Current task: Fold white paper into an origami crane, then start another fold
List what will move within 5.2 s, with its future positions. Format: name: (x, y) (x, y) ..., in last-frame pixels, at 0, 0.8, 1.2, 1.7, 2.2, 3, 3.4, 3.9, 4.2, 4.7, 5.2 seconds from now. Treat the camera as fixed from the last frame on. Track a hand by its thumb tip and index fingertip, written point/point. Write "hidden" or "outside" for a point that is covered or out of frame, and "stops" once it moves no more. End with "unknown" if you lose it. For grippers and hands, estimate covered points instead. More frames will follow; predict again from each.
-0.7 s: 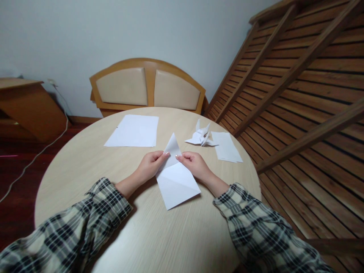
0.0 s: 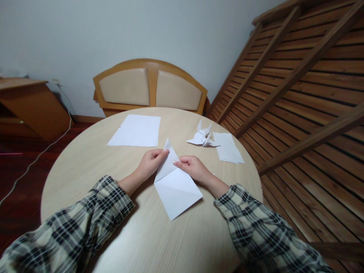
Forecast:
white folded origami paper: (175, 184) (172, 189) (176, 174) (178, 170) (182, 163) (184, 161) (186, 172) (173, 145) (177, 150) (177, 159) (169, 164)
left hand: (169, 152)/(163, 162) (162, 145)/(166, 150) (170, 152)/(164, 161) (172, 154)/(168, 165) (172, 156)/(164, 167) (163, 150)/(168, 143) (169, 158)/(176, 157) (167, 151)/(168, 150) (170, 157)/(172, 155) (170, 161)/(172, 161) (169, 154)/(171, 157)
right hand: (173, 163)/(178, 171) (169, 166)/(179, 173) (177, 155)/(180, 163) (180, 152)/(183, 160) (186, 148)/(187, 156) (189, 146)/(187, 152) (178, 156)/(177, 162) (198, 140)/(188, 145) (190, 146)/(190, 141) (186, 154)/(186, 150) (185, 159)/(177, 151)

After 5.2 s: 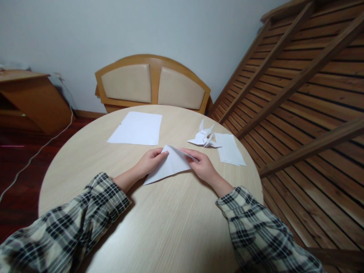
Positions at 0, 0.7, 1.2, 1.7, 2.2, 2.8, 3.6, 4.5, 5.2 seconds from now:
white folded origami paper: (169, 164) (168, 165) (167, 165) (167, 166) (166, 166) (164, 169) (170, 175) stops
left hand: (170, 154)/(172, 157) (167, 151)/(168, 156) (167, 151)/(168, 155) (167, 151)/(167, 156) (167, 151)/(167, 154) (168, 149)/(168, 156) (173, 156)/(166, 166) stops
right hand: (186, 159)/(178, 151) (187, 166)/(173, 156) (186, 165)/(171, 157) (186, 165)/(171, 158) (186, 166)/(170, 158) (182, 168)/(168, 161) (177, 161)/(178, 167) (173, 166)/(181, 173) (173, 166)/(183, 173)

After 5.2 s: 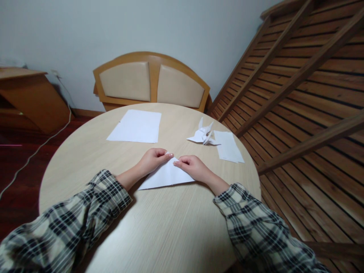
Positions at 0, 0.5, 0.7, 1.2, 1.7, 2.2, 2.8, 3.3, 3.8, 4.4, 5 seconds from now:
white folded origami paper: (169, 174) (169, 174) (169, 175) (171, 179) (169, 170) (168, 169) (167, 169) (167, 169) (164, 163) (162, 161) (159, 157)
left hand: (174, 155)/(166, 163) (174, 155)/(168, 163) (174, 156)/(169, 163) (174, 158)/(169, 167) (170, 152)/(166, 159) (170, 151)/(165, 159) (171, 151)/(164, 158) (169, 149)/(161, 158) (165, 145)/(160, 154) (161, 142)/(156, 151) (157, 140)/(153, 149)
right hand: (172, 163)/(183, 170) (173, 162)/(183, 170) (173, 162)/(182, 170) (174, 160)/(182, 169) (177, 158)/(183, 167) (175, 161)/(180, 168) (175, 160)/(181, 167) (175, 160)/(180, 166) (179, 155)/(182, 163) (181, 153)/(183, 161) (184, 149)/(184, 158)

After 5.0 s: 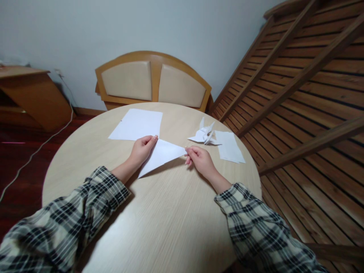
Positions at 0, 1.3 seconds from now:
white folded origami paper: (160, 155) (171, 179)
left hand: (158, 138)/(154, 147) (175, 158)/(166, 166)
right hand: (185, 148)/(185, 157) (176, 160)/(183, 169)

